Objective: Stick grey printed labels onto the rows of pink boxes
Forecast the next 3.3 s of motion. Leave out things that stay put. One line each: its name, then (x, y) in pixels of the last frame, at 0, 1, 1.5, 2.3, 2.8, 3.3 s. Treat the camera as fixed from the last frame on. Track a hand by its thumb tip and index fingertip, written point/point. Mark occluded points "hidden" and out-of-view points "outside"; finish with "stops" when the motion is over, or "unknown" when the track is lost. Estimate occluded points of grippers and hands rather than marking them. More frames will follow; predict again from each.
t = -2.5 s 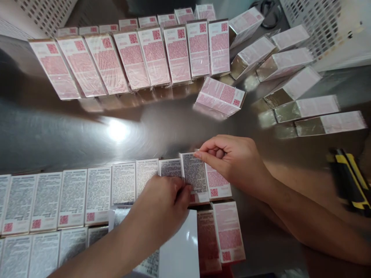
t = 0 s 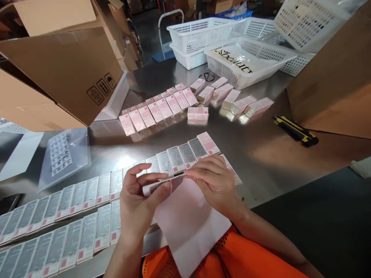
white label backing sheet: (188, 220) (190, 213) (197, 210) (174, 203) (224, 208) (232, 210)
grey printed label: hidden (186, 185) (190, 180) (229, 152) (225, 159) (228, 165)
left hand: (171, 181)/(150, 166) (169, 179)/(165, 177) (175, 174)/(166, 173) (210, 156)/(208, 163) (226, 169)/(226, 177) (228, 171)/(230, 187)
right hand: (191, 172)/(184, 175) (195, 176)/(190, 181) (200, 171)/(194, 171) (232, 154)/(232, 142) (229, 159)/(226, 148) (227, 154)/(227, 154)

